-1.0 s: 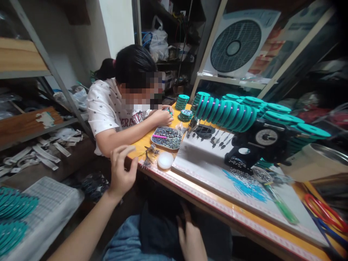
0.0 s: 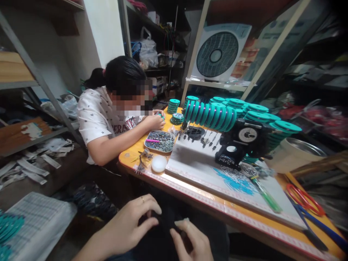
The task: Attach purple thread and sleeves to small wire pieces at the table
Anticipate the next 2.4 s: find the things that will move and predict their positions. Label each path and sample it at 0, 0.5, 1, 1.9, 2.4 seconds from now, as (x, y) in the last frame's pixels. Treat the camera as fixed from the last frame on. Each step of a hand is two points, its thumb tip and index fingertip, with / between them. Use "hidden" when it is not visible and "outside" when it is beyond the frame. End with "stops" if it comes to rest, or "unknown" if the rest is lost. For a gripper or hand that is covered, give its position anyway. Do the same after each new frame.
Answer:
left hand: (153, 224)/(160, 222) (168, 214)/(168, 222) (168, 216)/(163, 224) (162, 205)/(154, 215) (165, 204)/(160, 211)

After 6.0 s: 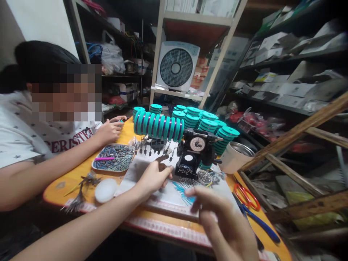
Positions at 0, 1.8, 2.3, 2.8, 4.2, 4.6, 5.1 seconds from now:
red-handled scissors: (245, 195) (251, 192) (235, 233) (194, 248) (164, 242) (167, 235) (164, 235)
right hand: (195, 189)/(187, 175) (245, 185)/(251, 178) (223, 217)/(220, 201) (178, 237)/(189, 223) (171, 249)/(165, 201) (175, 242)/(167, 198) (173, 244)/(163, 201)

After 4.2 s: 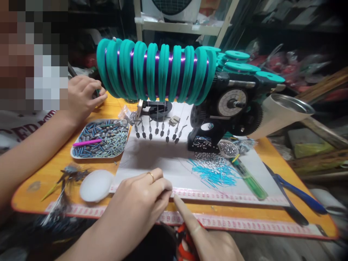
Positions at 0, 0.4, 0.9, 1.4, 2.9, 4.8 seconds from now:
red-handled scissors: (184, 239) (187, 231) (183, 228) (179, 218) outside outside
left hand: (164, 188)/(169, 196) (164, 187)/(171, 194) (166, 187)/(170, 193) (151, 188)/(157, 192) (145, 217)/(153, 230) (194, 177)/(195, 183)
right hand: (192, 239)/(180, 194) (197, 233)/(182, 189) (194, 234)/(177, 190) (181, 226)/(171, 193) outside/(157, 230) outside/(222, 242)

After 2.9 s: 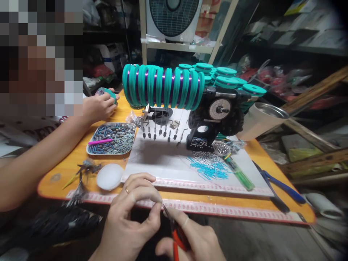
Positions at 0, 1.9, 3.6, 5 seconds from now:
red-handled scissors: (177, 236) (232, 253) hidden (193, 221)
left hand: (153, 198)/(160, 204) (192, 169)/(193, 174) (132, 189)/(143, 191) (163, 188)/(168, 193)
right hand: (158, 253)/(162, 211) (214, 237)/(215, 218) unknown

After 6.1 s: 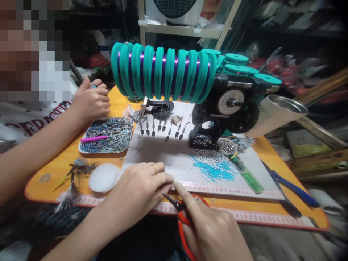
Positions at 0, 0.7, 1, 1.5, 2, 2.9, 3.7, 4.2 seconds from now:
red-handled scissors: (185, 216) (178, 204) (178, 202) (178, 202) (179, 201) (190, 242) (180, 248) outside
left hand: (168, 182)/(172, 183) (154, 180)/(158, 185) (156, 180)/(158, 186) (157, 183)/(158, 186) (155, 181)/(158, 187) (159, 200)/(165, 210) (154, 207)/(161, 218) (181, 200)/(190, 205)
right hand: (193, 214)/(178, 184) (180, 211)/(172, 188) (174, 211)/(169, 185) (163, 209)/(156, 185) (173, 211)/(166, 185) (174, 249)/(175, 212) (156, 256)/(159, 217) (236, 240)/(232, 228)

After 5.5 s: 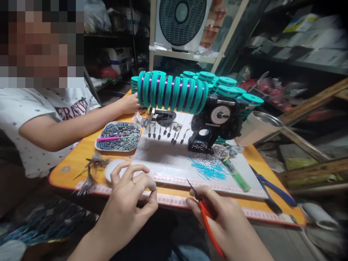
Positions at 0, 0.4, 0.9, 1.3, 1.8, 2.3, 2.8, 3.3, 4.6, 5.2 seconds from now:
red-handled scissors: (204, 212) (186, 214) (181, 204) (205, 207) (194, 204) (191, 203) (183, 206) (178, 196) (175, 201) (175, 208)
left hand: (151, 186)/(154, 195) (153, 196)/(163, 189) (167, 186)/(165, 190) (172, 176)/(173, 179) (171, 176)/(173, 181) (169, 176)/(172, 181) (166, 174)/(169, 179) (160, 173)/(163, 179) stops
right hand: (187, 200)/(185, 200) (171, 196)/(166, 200) (182, 195)/(170, 183) (202, 201)/(192, 188) (191, 196)/(182, 182) (188, 195)/(178, 179) (189, 204)/(175, 179) (183, 202)/(174, 181) (186, 206)/(174, 183) (189, 207)/(175, 184)

